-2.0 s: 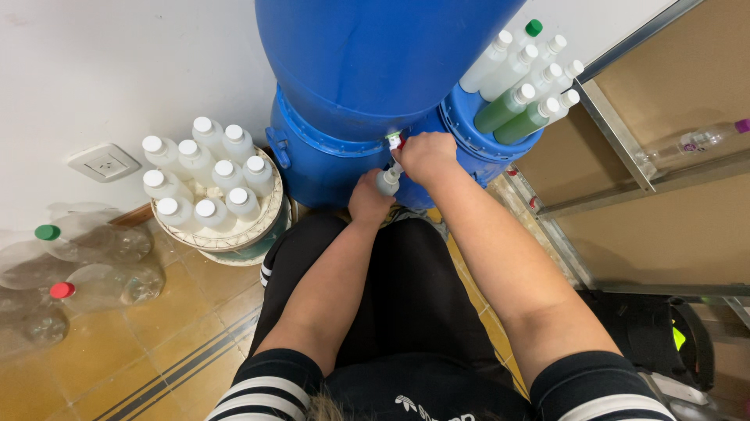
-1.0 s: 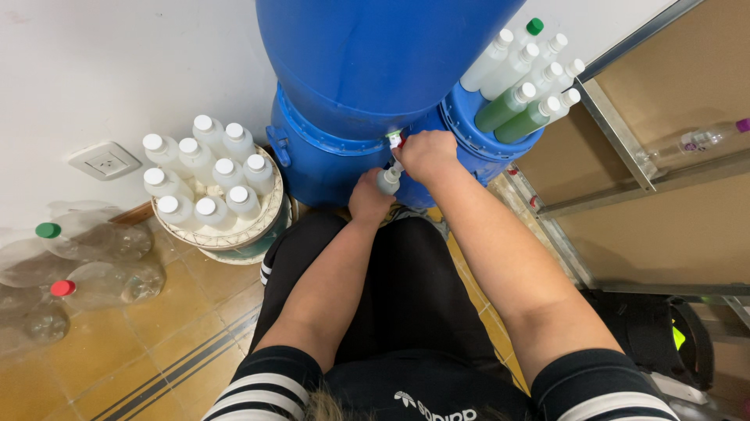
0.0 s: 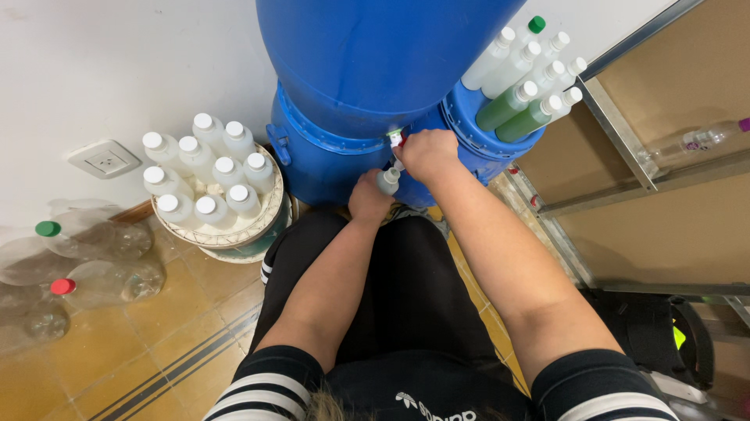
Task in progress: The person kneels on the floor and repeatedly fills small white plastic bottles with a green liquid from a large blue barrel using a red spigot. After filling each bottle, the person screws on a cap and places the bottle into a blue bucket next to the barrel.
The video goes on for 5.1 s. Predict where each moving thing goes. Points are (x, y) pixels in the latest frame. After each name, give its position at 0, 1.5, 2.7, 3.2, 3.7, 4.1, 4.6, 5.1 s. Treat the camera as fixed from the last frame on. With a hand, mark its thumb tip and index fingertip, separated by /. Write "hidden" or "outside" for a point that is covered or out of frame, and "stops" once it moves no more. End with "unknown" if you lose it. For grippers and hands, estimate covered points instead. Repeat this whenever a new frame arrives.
small white plastic bottle: (388, 180) (391, 179) (411, 202) (411, 204) (411, 203) (409, 202) (420, 196) (488, 78)
white screw cap: hidden hidden (426, 199) (425, 201) (429, 199) (424, 198) (447, 182) (512, 53)
left hand: (394, 196)/(380, 171) (399, 192)/(385, 165) (419, 223)/(421, 186) (415, 227)/(424, 192) (416, 226)/(424, 191) (413, 225)/(420, 189) (424, 224)/(423, 177) (421, 208)/(416, 189)
right hand: (396, 146)/(419, 160) (422, 140)/(427, 148) (424, 207)/(420, 184) (421, 201)/(441, 203) (440, 194)/(456, 217) (434, 203)/(447, 197) (439, 194)/(444, 173) (500, 70)/(512, 61)

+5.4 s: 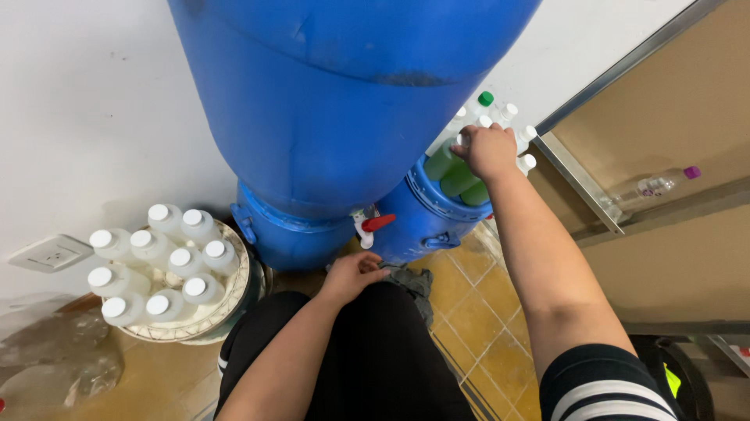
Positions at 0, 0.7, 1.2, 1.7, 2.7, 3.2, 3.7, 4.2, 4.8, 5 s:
small white plastic bottle: (446, 132) (477, 112) (388, 296) (371, 298) (368, 296) (360, 255) stops
white screw cap: (461, 112) (512, 79) (420, 276) (403, 284) (437, 248) hidden hidden hidden hidden hidden
left hand: (389, 276)/(381, 262) (387, 278)/(382, 276) (399, 289)/(393, 273) (382, 300)/(390, 286) (388, 299)/(379, 286) (370, 274)/(349, 246) (373, 274)/(354, 247) stops
right hand: (453, 148)/(464, 137) (499, 84)/(518, 75) (412, 271)/(418, 272) (405, 277)/(399, 262) (447, 247)/(438, 234) (372, 242)/(392, 222) (359, 232)/(391, 252) (360, 231)/(387, 256) stops

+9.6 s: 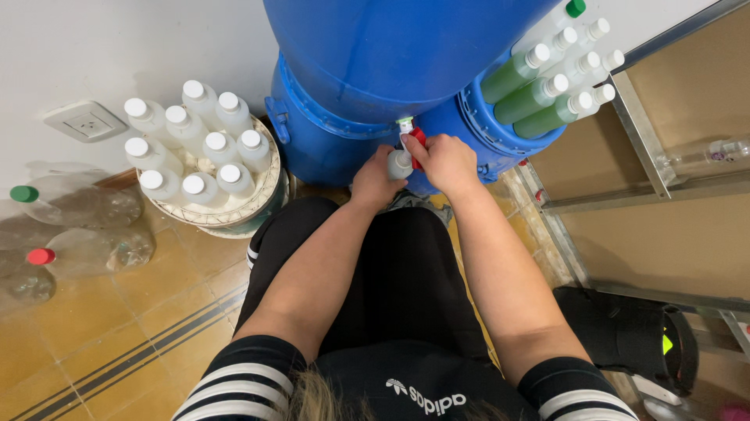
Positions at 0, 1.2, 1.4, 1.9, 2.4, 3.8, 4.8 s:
right hand: (405, 133)/(428, 169) (402, 136)/(427, 169) (403, 134)/(427, 168) (404, 133)/(427, 168) (404, 132)/(427, 168) (411, 164)/(434, 152) (432, 134)/(435, 133)

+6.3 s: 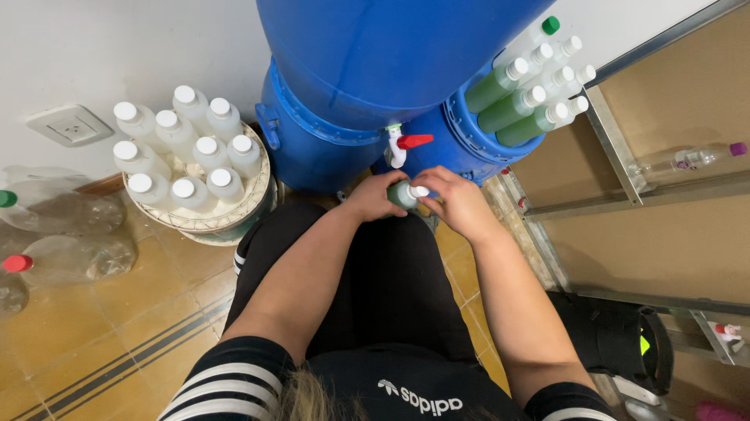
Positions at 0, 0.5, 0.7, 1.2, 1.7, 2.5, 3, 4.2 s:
small white plastic bottle: (401, 194) (401, 194) (402, 195) (401, 194) (403, 194) (512, 97) (514, 68) hidden
white screw cap: (418, 191) (416, 191) (420, 189) (418, 189) (417, 192) (566, 92) hidden hidden
left hand: (409, 217)/(411, 181) (407, 217)/(411, 181) (407, 217)/(411, 182) (406, 217)/(411, 180) (408, 218)/(411, 180) (404, 220)/(400, 174) (404, 216)/(393, 191) (394, 211)/(372, 204)
right hand: (415, 199)/(411, 187) (416, 183)/(440, 202) (412, 200)/(424, 181) (429, 182)/(440, 213) (421, 210)/(416, 180) (548, 100)/(570, 83) (543, 37)/(538, 44) (534, 53)/(549, 49)

